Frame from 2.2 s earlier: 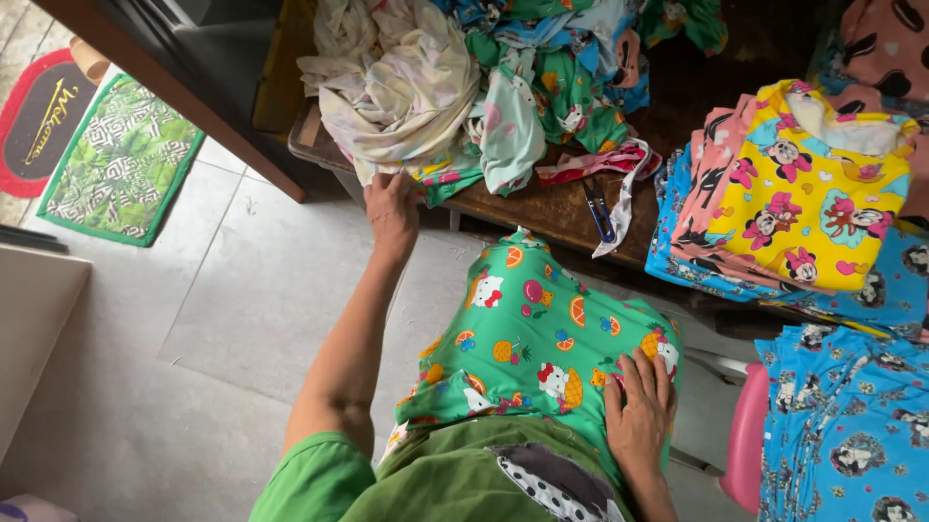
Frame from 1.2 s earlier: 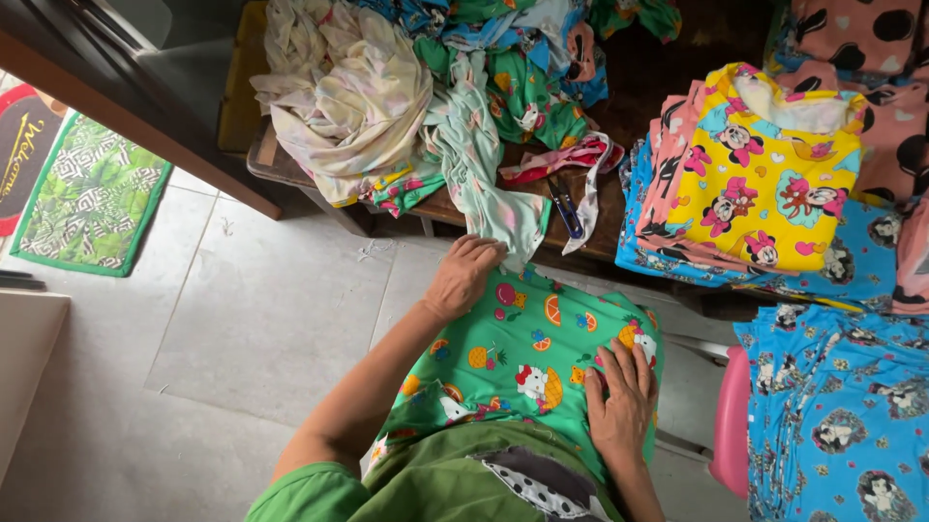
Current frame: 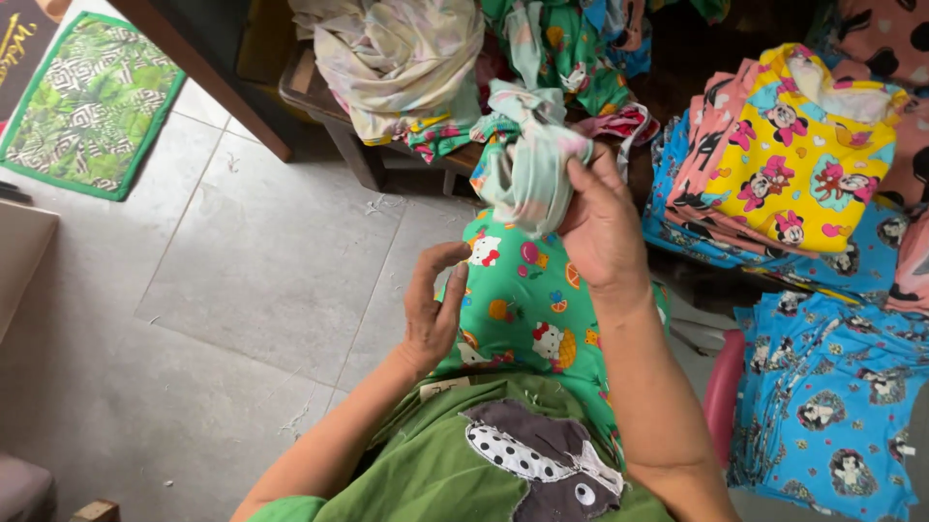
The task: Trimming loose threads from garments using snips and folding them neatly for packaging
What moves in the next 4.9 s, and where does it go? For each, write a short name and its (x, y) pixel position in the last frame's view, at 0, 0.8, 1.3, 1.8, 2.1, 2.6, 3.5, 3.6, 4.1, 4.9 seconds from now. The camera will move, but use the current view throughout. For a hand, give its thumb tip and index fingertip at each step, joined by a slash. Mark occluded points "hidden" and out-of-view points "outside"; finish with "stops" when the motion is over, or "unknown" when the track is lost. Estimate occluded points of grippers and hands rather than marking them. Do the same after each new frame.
inside-out mint green printed garment: (528, 167) (505, 267) (495, 238) (453, 276) (460, 272) (491, 247) (483, 267) stops
dark blue thread snips: (597, 175) (597, 175) (597, 175) (597, 175) (597, 175) (597, 175) (593, 163) (584, 166) (443, 303) (432, 299)
left hand: (462, 269)/(462, 245) (407, 275)/(417, 283) (371, 272)/(382, 263) (387, 300)/(376, 262) (399, 306)/(379, 256) (410, 304)/(388, 245) (395, 296)/(395, 274) (396, 295)/(395, 275) (401, 296)/(392, 273) (400, 299)/(386, 272)
right hand: (572, 160)/(573, 150) (539, 284)/(539, 277) (429, 277)/(430, 253) (390, 232)/(413, 148) (421, 224)/(420, 214) (414, 275)/(410, 259) (588, 178)/(595, 179) (578, 186)/(582, 184) (424, 312)/(422, 296) (409, 303)/(408, 298)

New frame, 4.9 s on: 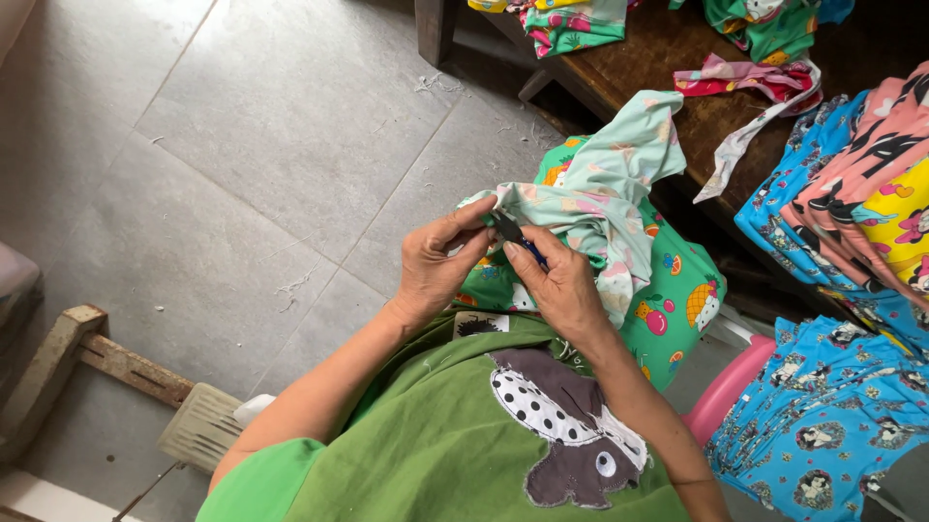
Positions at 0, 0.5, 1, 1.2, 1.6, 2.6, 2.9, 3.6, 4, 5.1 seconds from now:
inside-out mint green printed garment: (588, 220) (584, 220) (586, 221) (586, 217) (606, 216) (592, 217) (581, 219) (583, 218) (583, 217) (600, 223)
dark blue thread snips: (521, 239) (509, 238) (505, 236) (523, 223) (558, 196) (519, 186) (500, 216) (503, 220) (504, 222) (698, 157)
left hand: (495, 233)/(490, 197) (478, 229)/(468, 187) (484, 226)/(477, 190) (468, 212)/(470, 193) (477, 222)/(485, 218) (456, 198)/(466, 196) (457, 197)/(466, 195) (464, 203)/(472, 198) (463, 207)/(471, 200) (493, 212)/(507, 205)
right hand: (509, 244)/(505, 236) (502, 249)/(501, 243) (485, 236)/(497, 227) (491, 237)/(496, 233) (527, 196)/(531, 197) (513, 197)/(503, 196) (488, 222)/(492, 229) (492, 223)/(497, 234) (494, 222)/(498, 235) (679, 151)/(685, 150)

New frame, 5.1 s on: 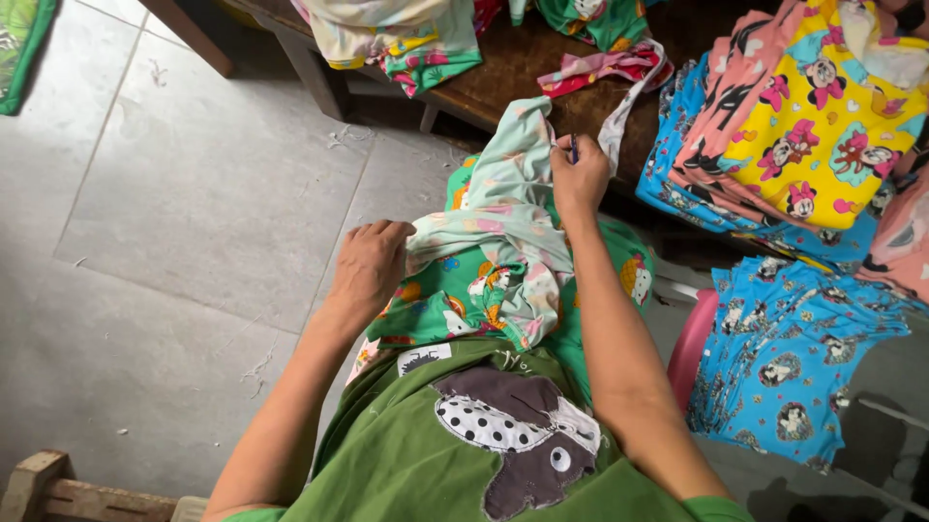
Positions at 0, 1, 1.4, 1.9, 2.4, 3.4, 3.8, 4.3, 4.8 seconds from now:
inside-out mint green printed garment: (505, 232) (431, 267) (423, 261) (423, 265) (432, 263) (429, 258) (438, 259) (430, 266) (426, 268)
dark blue thread snips: (572, 149) (447, 249) (445, 233) (454, 239) (479, 227) (499, 177) (472, 164) (436, 219) (434, 226)
left hand: (399, 249)/(411, 239) (400, 254)/(397, 255) (390, 244)/(398, 252) (369, 240)/(373, 209) (406, 273)/(405, 243) (353, 241)/(355, 229) (398, 288)/(401, 269) (385, 249)/(394, 241) (396, 254)/(399, 236)
right hand: (557, 147)/(562, 145) (423, 257)/(423, 247) (419, 246)/(423, 242) (433, 266)/(435, 258) (459, 260)/(455, 256) (477, 204)/(474, 203) (448, 184)/(452, 188) (401, 241)/(409, 231) (392, 245)/(398, 228)

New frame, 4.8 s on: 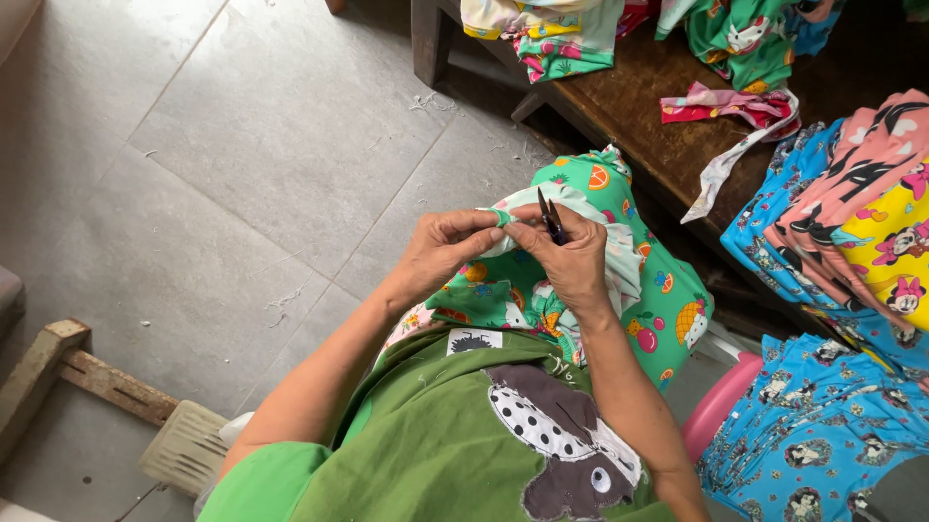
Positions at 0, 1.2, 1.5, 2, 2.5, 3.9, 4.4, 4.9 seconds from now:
inside-out mint green printed garment: (530, 258) (562, 237) (565, 238) (566, 238) (567, 238) (529, 248) (563, 238) (566, 238)
dark blue thread snips: (552, 219) (505, 219) (503, 215) (517, 224) (530, 230) (565, 205) (511, 233) (516, 232)
left hand: (506, 236)/(513, 219) (474, 210)/(474, 197) (480, 215)/(478, 201) (474, 203)/(477, 196) (485, 218)/(486, 207) (481, 212)/(481, 206) stops
right hand: (504, 226)/(514, 211) (499, 224)/(499, 244) (497, 221)/(500, 246) (498, 228)/(505, 243) (488, 234)/(503, 227) (527, 205)/(537, 201) (501, 233)/(503, 243) (493, 234)/(509, 235)

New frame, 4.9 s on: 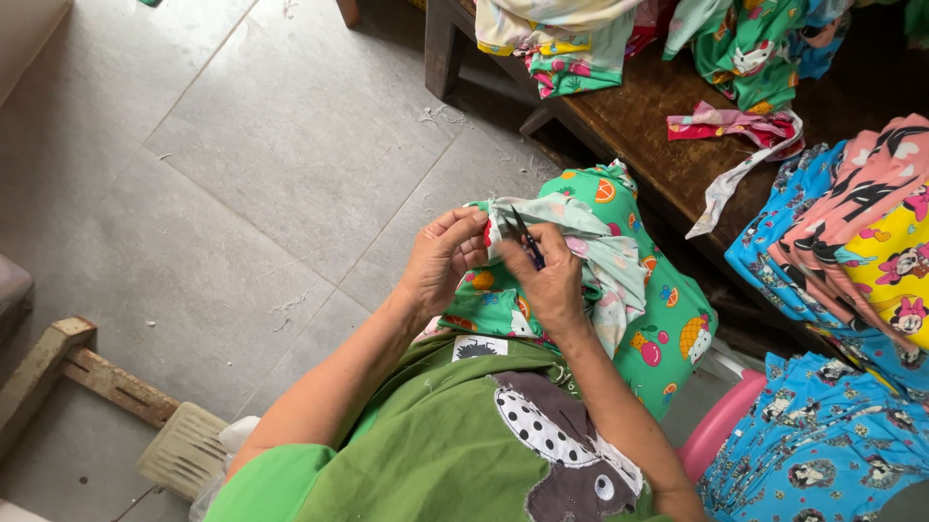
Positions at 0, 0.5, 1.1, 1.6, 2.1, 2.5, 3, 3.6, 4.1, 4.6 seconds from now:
inside-out mint green printed garment: (573, 246) (571, 246) (573, 246) (573, 247) (574, 247) (551, 247) (536, 261) stops
dark blue thread snips: (524, 239) (515, 230) (510, 232) (507, 233) (514, 243) (535, 239) (564, 227) (565, 217) (541, 238) (546, 240)
left hand: (487, 218)/(489, 212) (484, 213)/(481, 210) (483, 215)/(474, 213) (483, 216)/(475, 214) (490, 221)/(481, 207) (507, 248)/(513, 227) (512, 249)/(520, 243) (506, 234)/(519, 229) (506, 233)/(521, 223) (503, 229)/(517, 219)
right hand: (502, 241)/(517, 242) (510, 235)/(507, 238) (504, 239)/(505, 253) (504, 240)/(503, 256) (488, 252)/(509, 239) (520, 252)/(515, 246) (548, 241)/(543, 239) (548, 224)/(538, 212) (537, 249)/(534, 253) (539, 246)/(536, 252)

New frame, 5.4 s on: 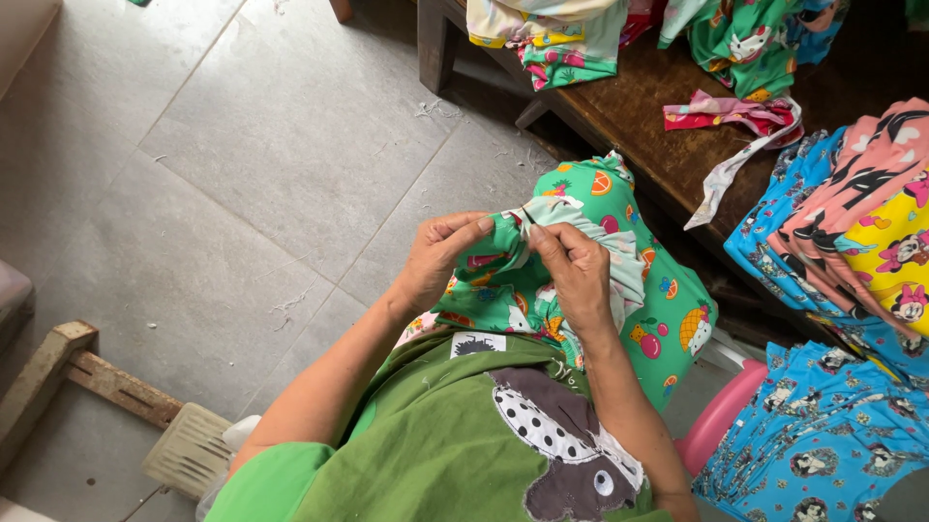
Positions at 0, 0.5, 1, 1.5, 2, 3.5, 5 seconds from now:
inside-out mint green printed garment: (528, 258) (526, 258) (532, 258) (540, 253) (538, 252) (546, 250) (586, 257)
dark blue thread snips: (533, 225) (557, 225) (536, 233) (522, 242) (536, 245) (535, 253) (604, 332)
left hand: (491, 224)/(504, 216) (490, 229)/(501, 229) (487, 218)/(496, 213) (490, 220)/(502, 214) (491, 222)/(501, 220) (494, 239)/(504, 247) (574, 281)/(575, 273)
right hand: (535, 227)/(528, 243) (525, 216)/(530, 215) (517, 234)/(523, 235) (512, 249)/(525, 248) (517, 249)/(527, 249) (521, 261)/(527, 267) (577, 347)/(590, 334)

